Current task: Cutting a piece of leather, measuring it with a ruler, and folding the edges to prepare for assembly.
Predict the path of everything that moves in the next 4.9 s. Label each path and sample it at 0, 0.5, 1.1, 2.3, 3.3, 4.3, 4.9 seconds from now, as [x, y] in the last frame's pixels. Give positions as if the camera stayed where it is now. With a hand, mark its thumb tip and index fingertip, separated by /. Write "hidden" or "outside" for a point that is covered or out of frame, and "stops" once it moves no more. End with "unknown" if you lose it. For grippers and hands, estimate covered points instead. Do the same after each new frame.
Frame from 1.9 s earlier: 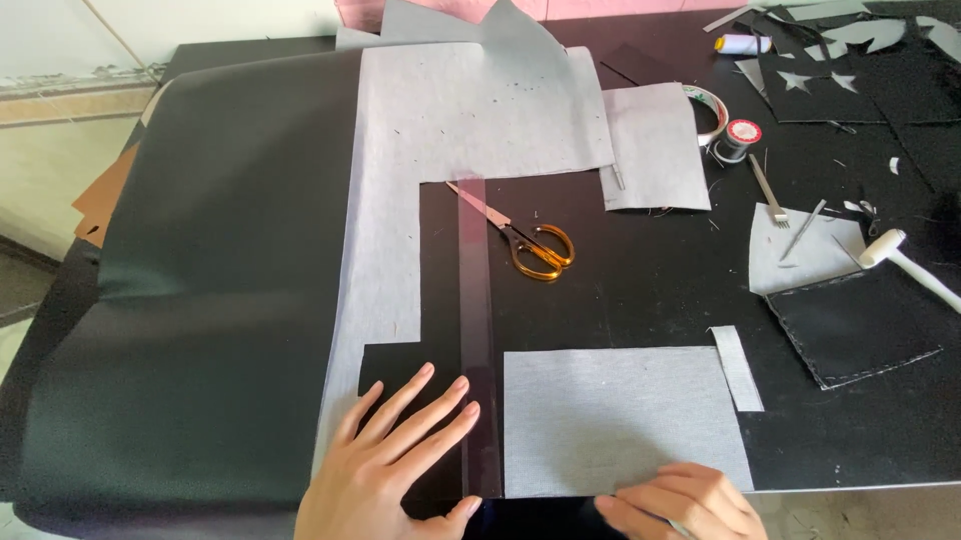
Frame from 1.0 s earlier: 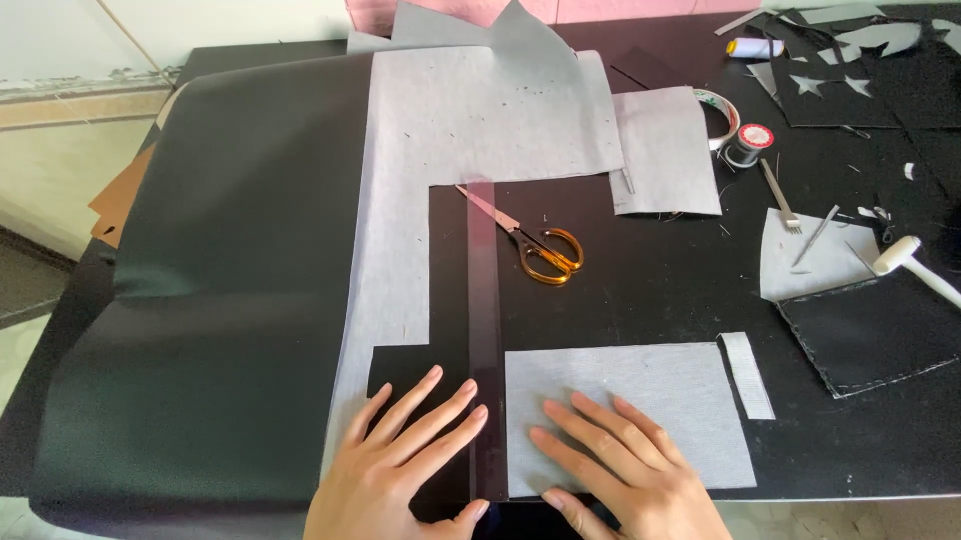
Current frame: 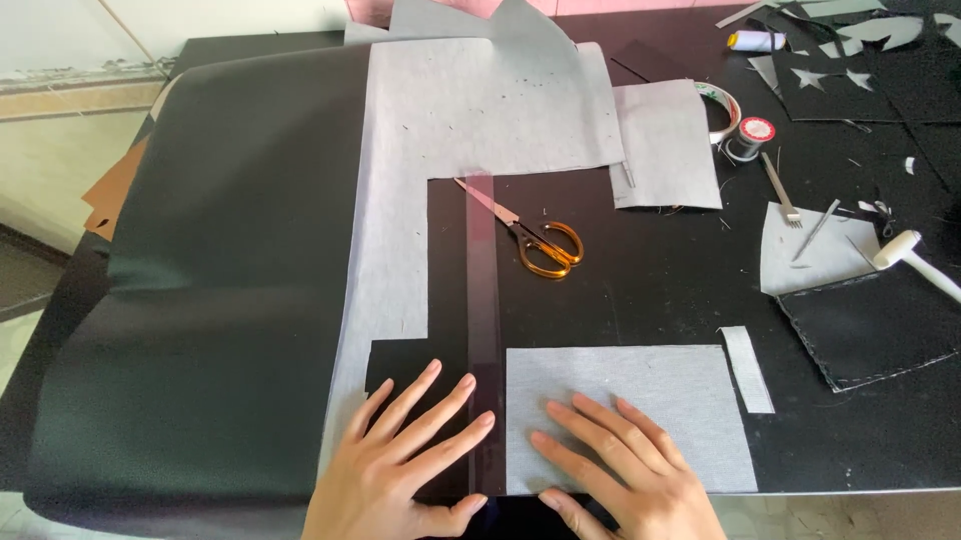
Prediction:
right hand: [540, 489]/[530, 437] [542, 493]/[531, 440] [539, 493]/[530, 440] [541, 494]/[529, 437] [542, 493]/[530, 437] [564, 482]/[540, 424] [562, 462]/[540, 384]

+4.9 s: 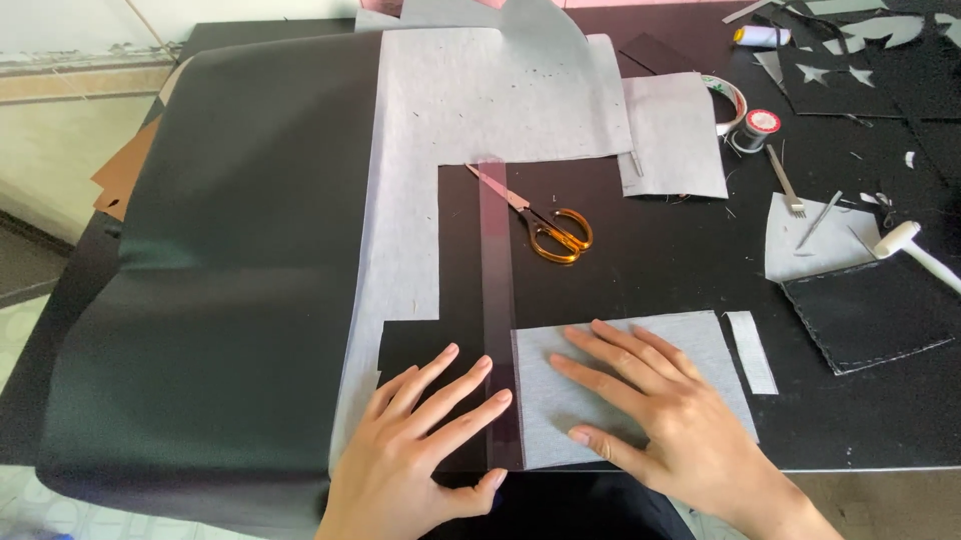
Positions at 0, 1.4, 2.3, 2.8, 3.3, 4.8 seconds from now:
right hand: [572, 436]/[552, 361] [571, 464]/[559, 407] [580, 477]/[562, 424] [580, 480]/[563, 427] [576, 482]/[562, 429] [567, 483]/[554, 432]

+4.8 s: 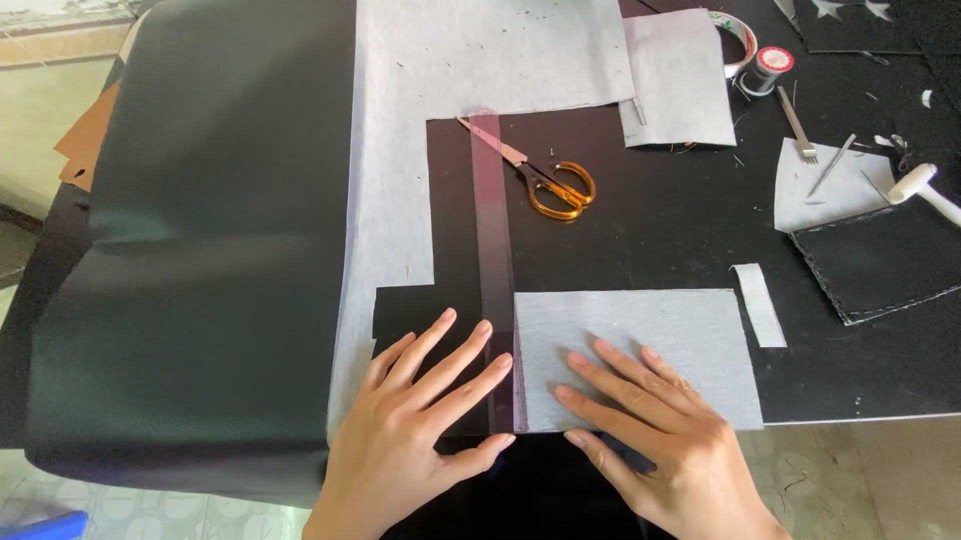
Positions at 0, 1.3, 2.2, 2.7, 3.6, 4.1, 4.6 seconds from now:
grey rectangular leather piece: [634, 360] [600, 329] [582, 306] [582, 306] [582, 307] [588, 319] [588, 319]
right hand: [570, 440]/[555, 390] [560, 366]/[536, 290] [530, 337]/[512, 261] [593, 311]/[567, 269] [601, 383]/[582, 302] [608, 404]/[588, 322] [604, 398]/[583, 319]

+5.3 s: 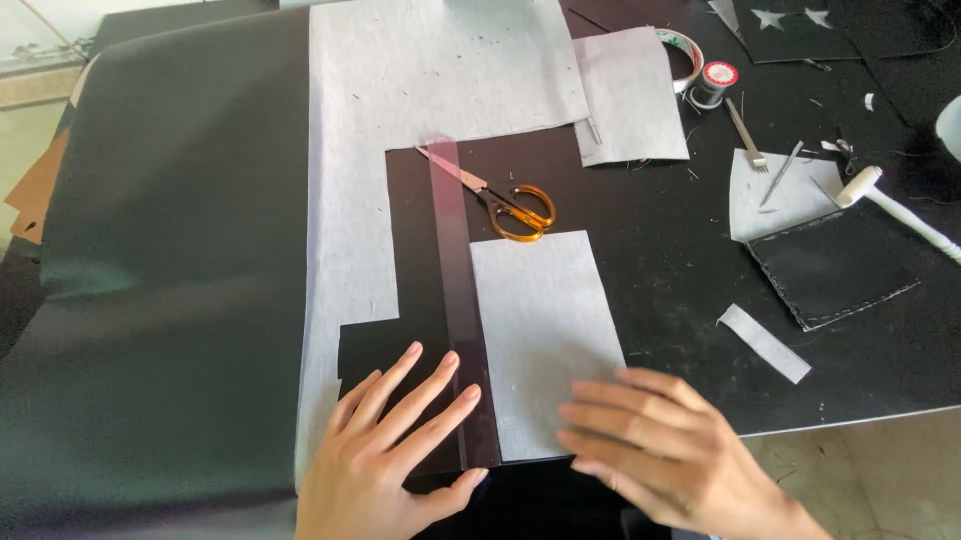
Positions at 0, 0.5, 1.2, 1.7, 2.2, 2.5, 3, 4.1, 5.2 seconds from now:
right hand: [578, 464]/[561, 433] [575, 466]/[559, 445] [551, 448]/[530, 413] [521, 443]/[499, 393] [507, 407]/[487, 345] [508, 405]/[486, 344] [509, 405]/[485, 345] [507, 403]/[479, 336] [506, 428]/[487, 345]

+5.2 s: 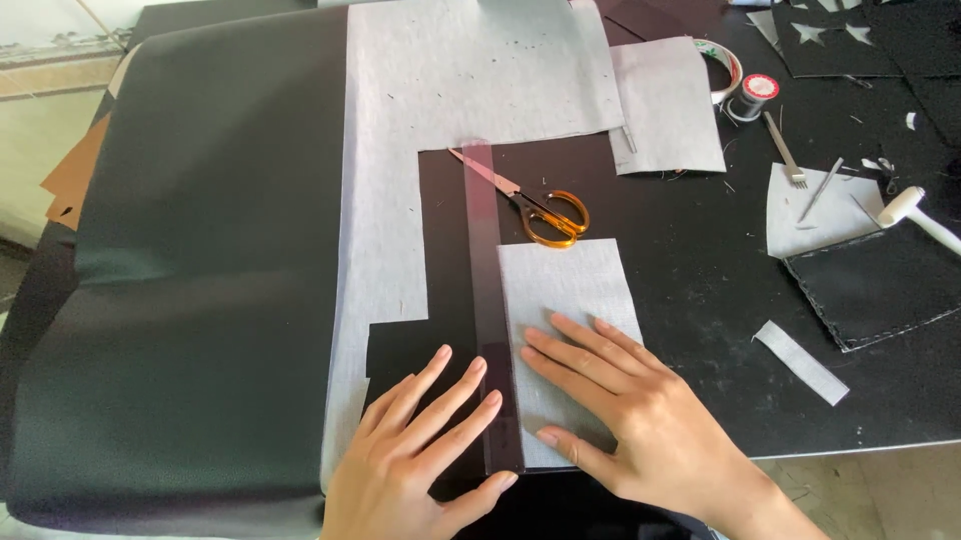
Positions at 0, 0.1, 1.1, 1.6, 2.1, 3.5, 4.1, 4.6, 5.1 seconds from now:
left hand: [514, 472]/[504, 396] [513, 472]/[504, 395] [510, 471]/[500, 398] [510, 471]/[500, 397] [510, 473]/[500, 397] [510, 472]/[501, 397] [511, 473]/[501, 398] [510, 472]/[502, 398] [491, 346]/[499, 269]
right hand: [537, 436]/[520, 350] [537, 436]/[520, 351] [539, 438]/[520, 351] [539, 439]/[520, 351] [540, 437]/[521, 352] [538, 441]/[521, 353] [538, 441]/[523, 352] [527, 434]/[506, 366] [529, 433]/[507, 370]

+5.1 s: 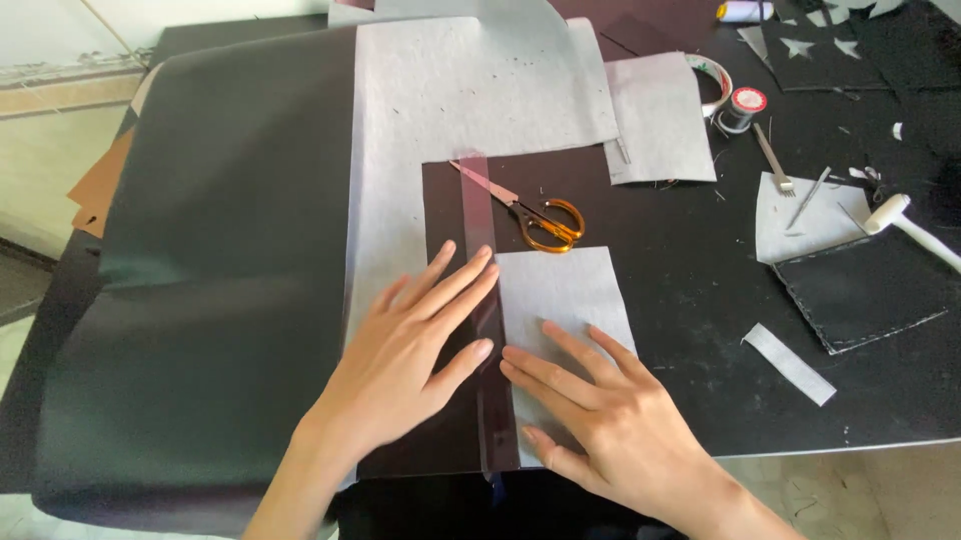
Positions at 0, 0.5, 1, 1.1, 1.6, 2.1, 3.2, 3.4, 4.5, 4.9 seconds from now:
black leather piece with grey backing: [658, 118] [658, 118] [658, 118] [658, 118] [658, 118] [658, 118] [800, 31] [740, 286] [577, 345] [570, 338]
right hand: [524, 428]/[504, 368] [527, 425]/[506, 365] [571, 422]/[560, 352] [572, 427]/[561, 354] [583, 310]/[568, 272] [578, 197]/[567, 174] [960, 0]/outside [867, 122]/[828, 111] [579, 298]/[576, 236] [567, 455]/[545, 373]

